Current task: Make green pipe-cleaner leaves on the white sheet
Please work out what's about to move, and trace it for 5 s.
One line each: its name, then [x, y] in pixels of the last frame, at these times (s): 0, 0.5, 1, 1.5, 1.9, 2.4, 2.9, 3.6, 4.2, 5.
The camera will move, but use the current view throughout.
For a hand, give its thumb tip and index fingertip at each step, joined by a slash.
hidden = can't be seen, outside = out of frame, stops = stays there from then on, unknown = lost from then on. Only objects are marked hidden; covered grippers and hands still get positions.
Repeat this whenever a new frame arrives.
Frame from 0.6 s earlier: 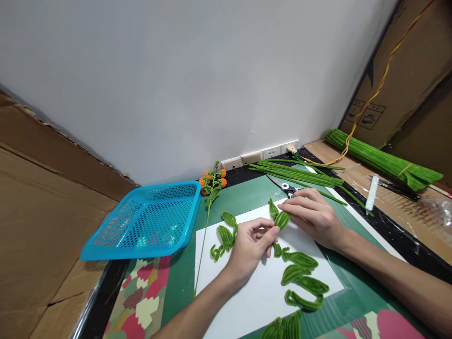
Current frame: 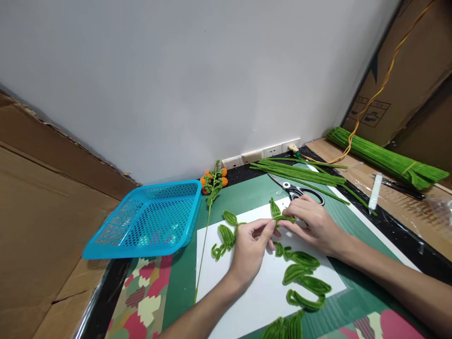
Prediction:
green pipe-cleaner leaf: [284, 219] [286, 220] [283, 227] [280, 225] [281, 223] [286, 218] [289, 220] [285, 220] [276, 212] [277, 217]
left hand: [278, 221]/[283, 232] [283, 227]/[283, 247] [279, 227]/[277, 251] [281, 227]/[275, 249] [283, 230]/[275, 248] [283, 231]/[282, 246] [286, 227]/[280, 247] [286, 229]/[285, 243] [279, 218]/[277, 238] [283, 224]/[276, 227]
right hand: [280, 222]/[283, 221] [278, 219]/[295, 237] [278, 221]/[289, 236] [277, 219]/[281, 229] [279, 218]/[287, 232] [286, 211]/[301, 226] [287, 217]/[304, 232] [283, 225]/[291, 232] [277, 221]/[279, 223] [277, 223]/[277, 225]

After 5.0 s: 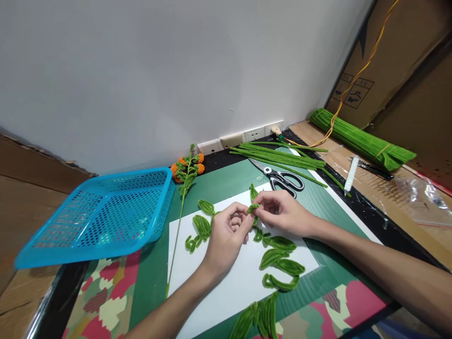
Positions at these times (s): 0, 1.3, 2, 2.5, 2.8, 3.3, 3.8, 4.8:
green pipe-cleaner leaf: [254, 207] [253, 209] [255, 207] [257, 203] [262, 205] [260, 204] [263, 212] [257, 206]
left hand: [259, 215]/[253, 218] [257, 216]/[259, 218] [254, 214]/[256, 211] [255, 214]/[255, 228] [257, 216]/[257, 227] [254, 213]/[251, 227] [254, 216]/[250, 229] [253, 216]/[251, 234]
right hand: [253, 214]/[253, 216] [253, 216]/[254, 216] [255, 213]/[258, 216] [256, 205]/[258, 211] [253, 210]/[254, 215] [253, 209]/[261, 219] [254, 214]/[248, 213] [257, 205]/[253, 203]

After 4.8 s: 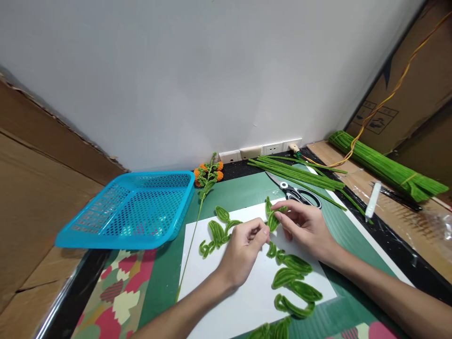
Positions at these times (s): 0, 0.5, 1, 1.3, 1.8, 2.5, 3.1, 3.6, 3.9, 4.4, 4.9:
green pipe-cleaner leaf: [276, 218] [274, 222] [278, 226] [273, 231] [265, 213] [259, 201] [260, 205] [259, 201] [258, 201] [262, 199] [265, 197]
left hand: [271, 226]/[267, 244] [275, 230]/[269, 251] [277, 239]/[275, 263] [274, 229]/[271, 245] [269, 224]/[266, 214] [259, 217]/[257, 201] [260, 218]/[259, 209] [262, 220]/[259, 203] [262, 220]/[259, 201] [270, 228]/[259, 200] [274, 232]/[260, 200]
right hand: [276, 216]/[271, 213] [274, 221]/[268, 217] [274, 216]/[273, 214] [271, 223]/[270, 221] [273, 224]/[266, 216] [271, 228]/[261, 205] [271, 229]/[263, 204] [273, 225]/[265, 203] [273, 223]/[265, 200] [278, 217]/[272, 195] [293, 208]/[280, 194]

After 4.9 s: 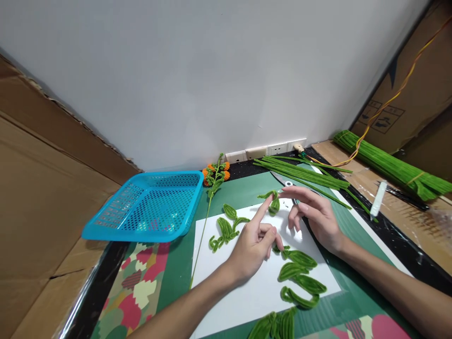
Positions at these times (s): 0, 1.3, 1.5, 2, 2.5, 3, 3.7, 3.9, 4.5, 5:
green pipe-cleaner leaf: [270, 195] [278, 214] [288, 227] [297, 223] [294, 220] stops
black and white scissors: [293, 186] [293, 186] [293, 186] [293, 186] [293, 189] [293, 192] [301, 181] [305, 179] [306, 182] [302, 184]
left hand: [279, 227]/[266, 198] [265, 212]/[277, 217] [273, 218]/[281, 230] [275, 220]/[281, 233] [275, 224]/[280, 231] [274, 225]/[280, 233] stops
right hand: [297, 205]/[285, 191] [291, 231]/[288, 208] [293, 225]/[299, 202] [297, 210]/[285, 204] [299, 193]/[300, 190] [305, 200]/[299, 182] [312, 190]/[302, 173] [314, 190]/[305, 176] [318, 190]/[309, 178] [317, 192]/[305, 182]

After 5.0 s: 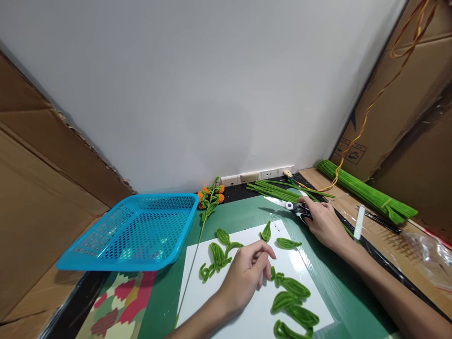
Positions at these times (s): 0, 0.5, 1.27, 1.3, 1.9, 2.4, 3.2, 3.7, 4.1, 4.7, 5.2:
black and white scissors: [295, 208] [293, 209] [285, 222] [286, 222] [304, 202] [316, 201] [298, 220] [300, 212] [301, 210] [305, 198] [302, 205]
single green pipe cleaner: hidden hidden [277, 231] [276, 230] [287, 216] [254, 186] [270, 185] [277, 185] [275, 187] [285, 174] [277, 184]
left hand: [271, 251]/[276, 260] [272, 252]/[276, 261] [260, 237]/[264, 240] [258, 235]/[262, 239] [264, 238]/[267, 244] [248, 228]/[250, 236] [248, 229]/[252, 236] [248, 229]/[252, 236] [247, 227]/[247, 232] [249, 229]/[249, 221] [249, 231]/[256, 232]
right hand: [309, 217]/[298, 206] [308, 217]/[295, 202] [298, 228]/[287, 216] [300, 228]/[287, 216] [315, 205]/[308, 194] [305, 213]/[308, 195] [296, 231]/[285, 219] [299, 225]/[288, 215] [301, 224]/[290, 212] [301, 214]/[295, 200] [298, 219]/[292, 205]

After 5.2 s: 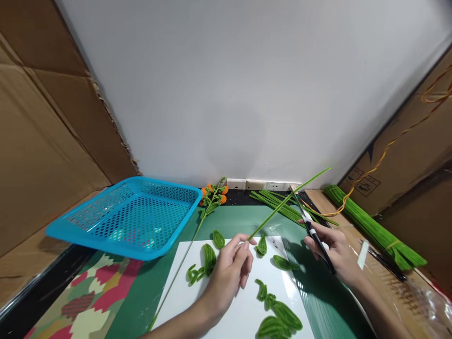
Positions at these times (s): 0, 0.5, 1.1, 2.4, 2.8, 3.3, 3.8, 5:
black and white scissors: [309, 224] [306, 228] [303, 231] [304, 231] [304, 231] [309, 218] [309, 219] [303, 232]
single green pipe cleaner: [289, 197] [283, 202] [285, 201] [283, 200] [282, 200] [307, 186] [304, 186] [284, 196]
left hand: [249, 240]/[254, 242] [239, 232]/[242, 249] [237, 232]/[240, 248] [238, 231]/[240, 246] [236, 231]/[240, 246] [249, 240]/[240, 219] [251, 241]/[244, 220] [244, 235]/[241, 233]
right hand: [302, 239]/[296, 222] [300, 246]/[295, 229] [301, 247]/[293, 232] [301, 247]/[294, 234] [300, 244]/[293, 233] [300, 228]/[303, 217] [299, 226]/[299, 220] [291, 243]/[292, 230]

